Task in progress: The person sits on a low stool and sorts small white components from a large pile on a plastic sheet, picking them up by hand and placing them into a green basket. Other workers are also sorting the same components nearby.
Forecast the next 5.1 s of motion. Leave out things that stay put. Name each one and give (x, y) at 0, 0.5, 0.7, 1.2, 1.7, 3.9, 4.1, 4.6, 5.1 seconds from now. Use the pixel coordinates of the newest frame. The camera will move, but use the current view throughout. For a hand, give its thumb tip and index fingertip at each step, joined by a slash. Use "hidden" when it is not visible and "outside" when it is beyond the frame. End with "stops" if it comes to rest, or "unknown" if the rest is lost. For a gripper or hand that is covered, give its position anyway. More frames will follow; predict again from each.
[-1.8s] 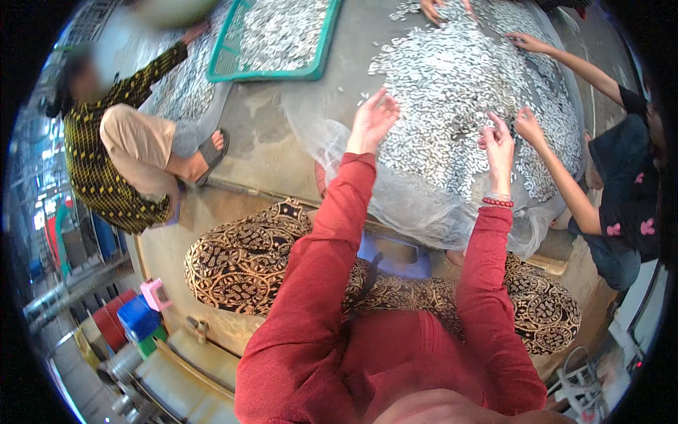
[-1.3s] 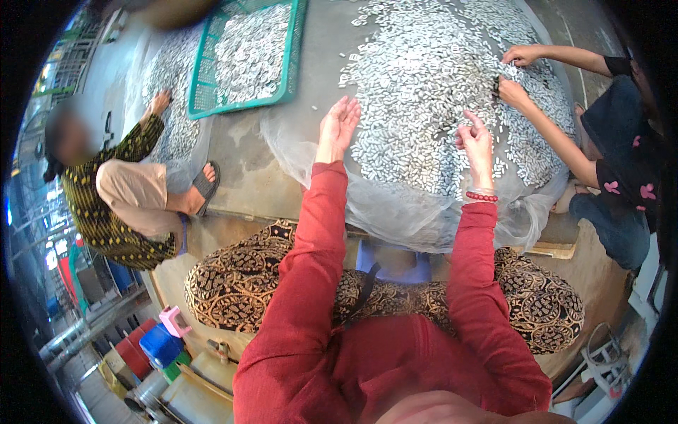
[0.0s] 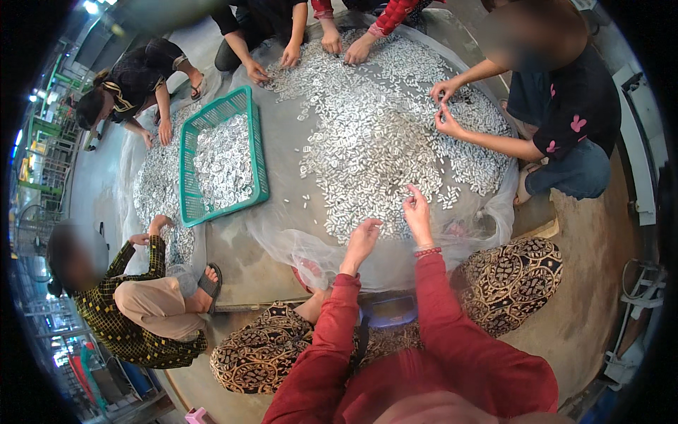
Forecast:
handful of small white components: hidden hidden hidden hidden hidden hidden hidden (412, 183) (429, 190)
left hand: (376, 230)/(377, 223) (380, 228)/(380, 221) (379, 227)/(380, 221) (348, 213)/(343, 204) (328, 192)/(324, 179) (344, 191)/(345, 187) (357, 185)/(359, 185) (369, 182)/(367, 184) (387, 185)/(388, 179)
right hand: (405, 203)/(409, 186) (414, 200)/(418, 183) (414, 196)/(418, 181) (407, 190)/(410, 181) (388, 187)/(392, 186) (372, 203)/(373, 199) (379, 202)/(381, 200) (401, 187)/(402, 181) (426, 177)/(423, 174)

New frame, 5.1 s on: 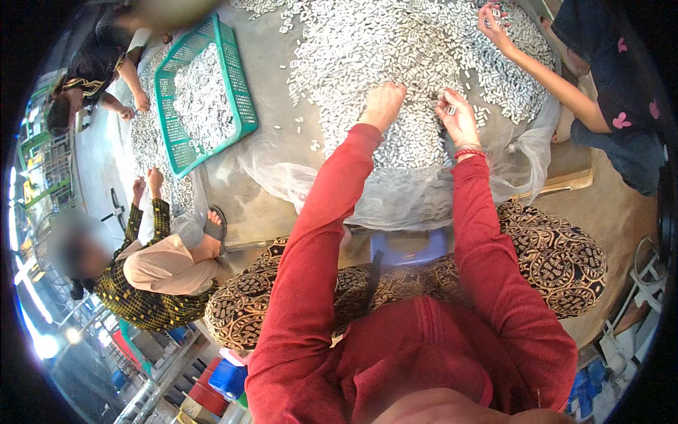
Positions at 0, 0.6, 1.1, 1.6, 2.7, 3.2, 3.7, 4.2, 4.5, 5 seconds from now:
handful of small white components: hidden (352, 109) (354, 115) (357, 121) hidden hidden (310, 123) (319, 117) (325, 114) (328, 122)
handful of small white components: (450, 109) hidden hidden (428, 98) (431, 106) (418, 109) hidden hidden hidden (403, 117)
left hand: (398, 100)/(399, 93) (360, 101)/(362, 100) (391, 97)/(385, 93) (368, 104)/(367, 110) (346, 104)/(344, 106) (350, 108)/(340, 107) (312, 108)/(311, 106) (347, 110)/(343, 113) (333, 112)/(325, 107) (323, 106)/(332, 105)
right hand: (447, 93)/(443, 90) (411, 97)/(415, 91) (430, 99)/(429, 101) (421, 83)/(409, 78) (430, 91)/(430, 91) (405, 94)/(410, 100) (383, 102)/(391, 98) (394, 107)/(393, 98) (377, 106)/(384, 102) (388, 102)/(386, 105)

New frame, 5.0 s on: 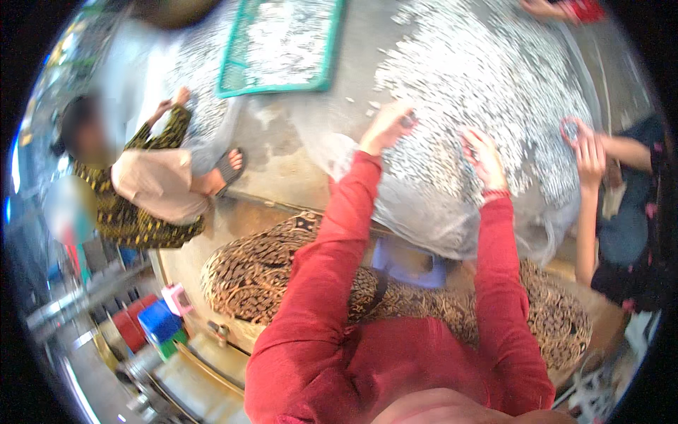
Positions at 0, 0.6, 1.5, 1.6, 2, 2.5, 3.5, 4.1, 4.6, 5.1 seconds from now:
handful of small white components: (406, 121) (429, 145) hidden hidden hidden hidden (420, 123) (414, 125) (409, 127) (406, 131)
handful of small white components: (470, 152) (435, 140) hidden hidden hidden hidden hidden hidden hidden hidden
left hand: (410, 105)/(416, 108) (419, 126)/(439, 122) (406, 110)/(398, 91) (409, 111)/(402, 92) (415, 101)/(410, 104) (403, 92)/(405, 99) (433, 123)/(427, 121) (410, 110)/(411, 112) (417, 122)/(416, 120) (419, 134)/(411, 127)
right hand: (465, 133)/(461, 134) (434, 133)/(431, 113) (468, 137)/(480, 127) (466, 133)/(476, 128) (461, 115)/(461, 133) (405, 98)/(417, 109) (475, 151)/(474, 142) (462, 150)/(459, 145) (462, 144)/(458, 138) (467, 146)/(463, 140)

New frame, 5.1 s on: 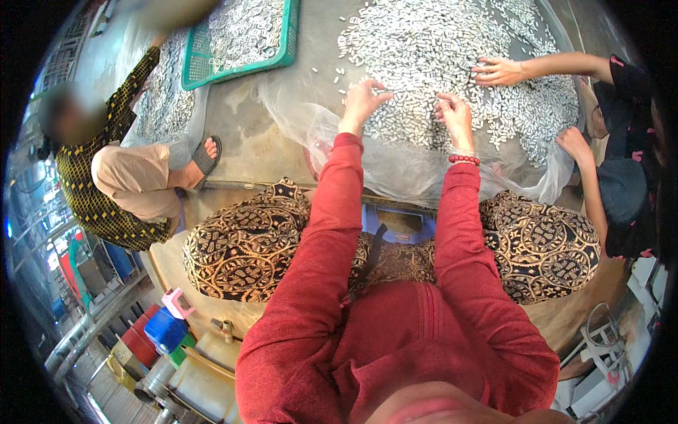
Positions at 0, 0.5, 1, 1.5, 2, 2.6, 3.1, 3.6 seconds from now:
handful of small white components: (375, 92) (369, 74) (377, 78) (385, 81) (394, 84) (408, 98) (387, 96) hidden
left hand: (389, 94)/(380, 88) (377, 71)/(375, 63) (392, 77)/(390, 78) (418, 83)/(416, 75) (393, 76)/(400, 66) (387, 81)/(407, 77) (395, 93)/(387, 79) outside/(201, 6)
right hand: (441, 101)/(437, 95) (452, 97)/(446, 103) (423, 88)/(427, 85) (430, 100)/(432, 99) (466, 94)/(464, 93) (457, 74)/(456, 79) (387, 87)/(377, 66) (425, 76)/(415, 55)

